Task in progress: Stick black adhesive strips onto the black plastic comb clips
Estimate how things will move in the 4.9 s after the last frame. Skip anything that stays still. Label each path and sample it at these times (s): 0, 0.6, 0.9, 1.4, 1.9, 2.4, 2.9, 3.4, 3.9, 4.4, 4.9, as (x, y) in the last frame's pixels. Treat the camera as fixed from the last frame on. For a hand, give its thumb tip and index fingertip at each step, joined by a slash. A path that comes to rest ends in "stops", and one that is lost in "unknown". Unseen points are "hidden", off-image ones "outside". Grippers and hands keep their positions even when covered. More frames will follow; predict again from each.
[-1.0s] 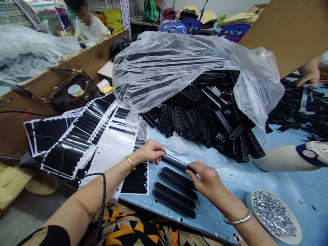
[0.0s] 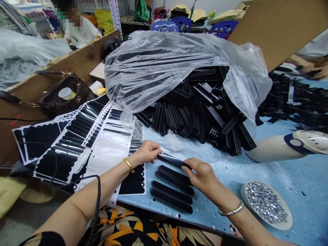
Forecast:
glossy black adhesive strip: (172, 161) (173, 162) (172, 162) (172, 162) (172, 162) (174, 162) (180, 166) (173, 164) (173, 163) (170, 160) hidden
black plastic comb clip: (175, 175) (175, 175) (175, 175) (175, 175) (175, 175) (175, 175) (175, 175) (175, 175) (175, 175) (171, 166) (172, 151)
left hand: (162, 151)/(158, 156) (162, 152)/(159, 157) (162, 152)/(160, 157) (163, 152)/(160, 156) (162, 152)/(160, 157) (161, 152)/(159, 157) (177, 159)/(165, 154) (159, 153)/(153, 159) (164, 152)/(162, 157) (159, 158)/(164, 152) (167, 151)/(166, 140)
right hand: (184, 165)/(180, 165) (184, 167)/(180, 165) (184, 168)/(178, 166) (184, 168)/(180, 165) (184, 168)/(180, 165) (193, 165)/(189, 169) (187, 165)/(185, 172) (188, 166)/(185, 172) (184, 165)/(181, 170) (180, 162)/(178, 161) (166, 149)/(174, 156)

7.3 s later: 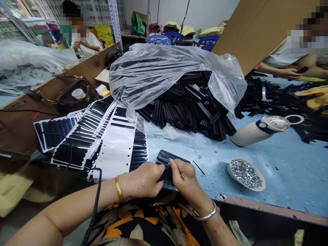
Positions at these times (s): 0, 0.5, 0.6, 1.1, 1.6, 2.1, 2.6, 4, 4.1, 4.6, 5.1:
black plastic comb clip: (167, 173) (170, 171) (173, 167) (178, 160) (176, 156) hidden hidden hidden hidden hidden hidden
bunch of black comb clips: (169, 161) (169, 161) (169, 161) (169, 161) (169, 161) (169, 174) (169, 180) (164, 143) (164, 145) (157, 137) (160, 139)
left hand: (160, 182)/(162, 179) (169, 182)/(172, 175) (173, 179)/(174, 171) (175, 163)/(174, 163) (173, 148)/(166, 153) (164, 193)/(167, 202) (171, 169)/(166, 175) (166, 143)/(163, 138) (165, 141)/(162, 137) (162, 139)/(159, 138) (159, 139)/(160, 138)
right hand: (170, 159)/(168, 170) (170, 160)/(170, 165) (182, 153)/(176, 162) (184, 151)/(185, 155) (184, 151)/(186, 157) (166, 164)/(173, 159) (168, 157)/(179, 160) (169, 147)/(174, 140) (168, 147)/(172, 137) (169, 149)/(167, 142) (191, 150)/(191, 150)

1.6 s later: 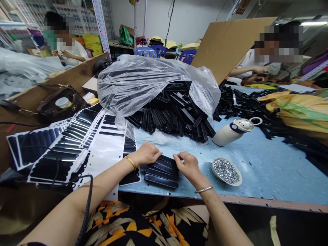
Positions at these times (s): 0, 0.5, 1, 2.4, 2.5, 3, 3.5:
bunch of black comb clips: (162, 174) (157, 177) (156, 181) (150, 149) (149, 151) (143, 145) (146, 146)
left hand: (162, 153)/(156, 158) (155, 198)/(158, 208) (160, 174)/(156, 180) (155, 148)/(152, 144) (153, 146)/(151, 143) (151, 145)/(148, 144) (148, 145)/(149, 143)
right hand: (172, 154)/(174, 160) (156, 169)/(163, 163) (158, 162)/(168, 164) (158, 152)/(162, 145) (157, 152)/(160, 142) (157, 154)/(155, 147) (178, 153)/(179, 153)

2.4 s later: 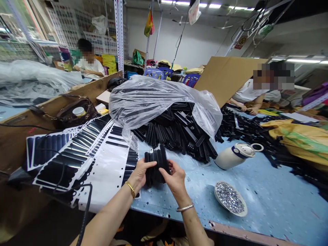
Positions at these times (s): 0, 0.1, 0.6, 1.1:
left hand: (158, 164)/(155, 158) (156, 161)/(154, 158) (154, 160)/(151, 158) (151, 159)/(152, 158)
right hand: (160, 168)/(165, 161) (159, 168)/(163, 158) (160, 169)/(158, 162) (179, 171)/(180, 171)

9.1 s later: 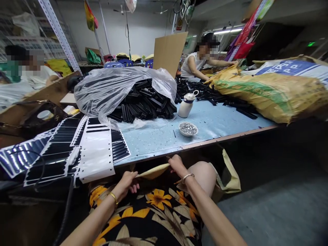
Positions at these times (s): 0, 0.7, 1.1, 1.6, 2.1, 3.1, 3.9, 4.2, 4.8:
black lattice comb clip: hidden hidden hidden hidden hidden (148, 133) (138, 133) stops
black lattice comb clip: hidden hidden hidden hidden hidden (149, 138) (146, 141) (146, 144) (145, 144)
black lattice comb clip: hidden hidden hidden hidden hidden (156, 129) (163, 131) (155, 135) (145, 140)
left hand: (139, 171)/(139, 182) (148, 187)/(147, 189) (103, 149)/(107, 152) (118, 119)/(119, 119) (134, 115)/(130, 114) (144, 140)/(146, 137) (142, 142)/(142, 143) (140, 148)/(138, 145) (129, 137)/(132, 136)

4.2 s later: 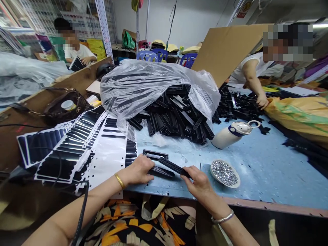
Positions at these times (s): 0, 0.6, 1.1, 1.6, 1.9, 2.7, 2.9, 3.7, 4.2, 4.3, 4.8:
black lattice comb clip: (155, 155) (155, 155) (160, 154) (162, 157) (162, 158) (162, 159) (162, 159) (161, 156) (163, 154) stops
black lattice comb clip: (175, 167) (161, 164) (161, 164) (161, 164) (161, 164) (161, 164) (161, 164) (161, 160) stops
black lattice comb clip: hidden hidden hidden hidden hidden hidden hidden hidden hidden (175, 120) (187, 131)
left hand: (153, 178)/(151, 172) (143, 155)/(146, 154) (147, 151)/(150, 154) (152, 152)/(150, 158) (150, 155)/(150, 158) (143, 177)/(144, 175) (144, 171)/(146, 167) (146, 170)/(151, 157) (162, 151)/(164, 149) (162, 153)/(164, 151) (165, 144)/(166, 143)
right hand: (183, 174)/(180, 171) (178, 160)/(174, 158) (173, 156)/(167, 152) (180, 167)/(174, 161) (177, 169)/(174, 165) (170, 182)/(170, 177) (174, 177)/(176, 167) (175, 172)/(172, 159) (169, 125)/(176, 126) (172, 126)/(176, 127) (187, 126)/(183, 131)

